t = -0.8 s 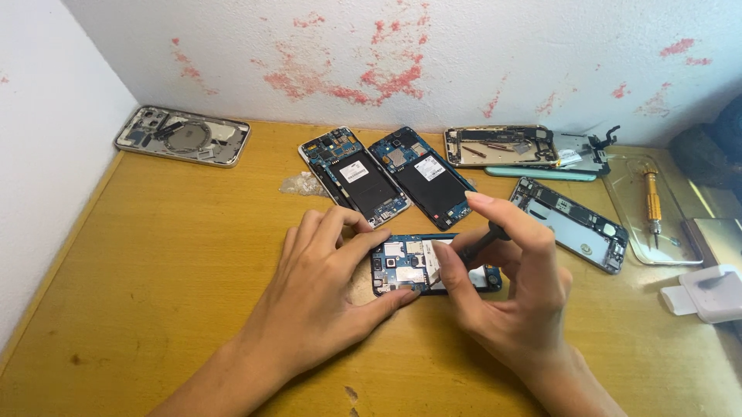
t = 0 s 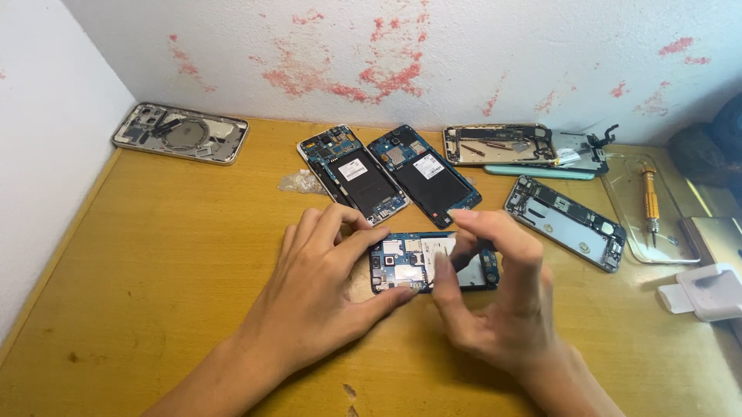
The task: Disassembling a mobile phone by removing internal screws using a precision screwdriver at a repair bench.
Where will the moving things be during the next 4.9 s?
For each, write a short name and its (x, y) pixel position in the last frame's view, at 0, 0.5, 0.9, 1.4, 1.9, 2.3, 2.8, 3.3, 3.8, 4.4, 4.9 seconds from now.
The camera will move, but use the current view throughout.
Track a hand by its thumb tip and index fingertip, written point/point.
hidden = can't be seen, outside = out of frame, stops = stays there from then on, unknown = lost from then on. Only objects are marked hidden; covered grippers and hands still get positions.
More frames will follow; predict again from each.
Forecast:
black precision screwdriver: (463, 257) (465, 259) (464, 257) (462, 257) (462, 253) (464, 251) (518, 226) (474, 238) (466, 239) stops
left hand: (404, 300)/(385, 230) (405, 300)/(386, 231) (408, 301)/(386, 232) (405, 299)/(386, 233) (404, 301)/(385, 231) (403, 298)/(384, 232) (407, 302)/(381, 233) (404, 300)/(392, 263) (395, 296)/(390, 277) (390, 294)/(387, 277) (390, 291)/(389, 275)
right hand: (436, 256)/(473, 215) (438, 254)/(479, 216) (454, 257)/(485, 210) (461, 253)/(483, 205) (448, 248)/(475, 201) (445, 251)/(483, 199) (505, 214)/(526, 173) (469, 226)/(515, 179) (457, 231)/(499, 182) (449, 237)/(494, 185) (445, 246)/(495, 193)

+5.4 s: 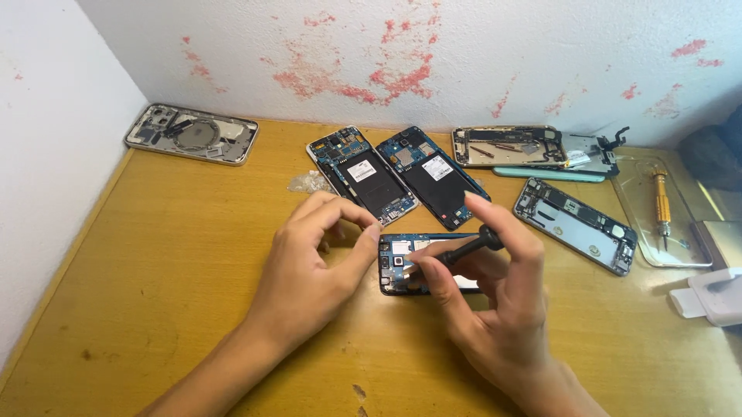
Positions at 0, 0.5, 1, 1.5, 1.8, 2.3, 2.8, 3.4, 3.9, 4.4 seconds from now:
black precision screwdriver: (453, 255) (437, 260) (408, 277) (419, 265) (416, 268) (428, 255) (426, 252) (416, 265) (406, 268) (469, 246)
left hand: (378, 236)/(372, 232) (386, 257)/(379, 234) (384, 254)/(379, 236) (387, 256)/(380, 243) (388, 257)/(382, 244) (387, 258)/(384, 244) (386, 257)/(379, 241) (384, 256)/(378, 240) (386, 255)/(380, 240) (396, 273)/(402, 243)
right hand: (430, 264)/(479, 202) (416, 272)/(456, 211) (391, 293)/(407, 242) (401, 283)/(434, 215) (391, 284)/(429, 224) (405, 275)/(454, 198) (408, 268)/(440, 196) (420, 262)/(432, 213) (407, 261)/(414, 213) (472, 229)/(503, 176)

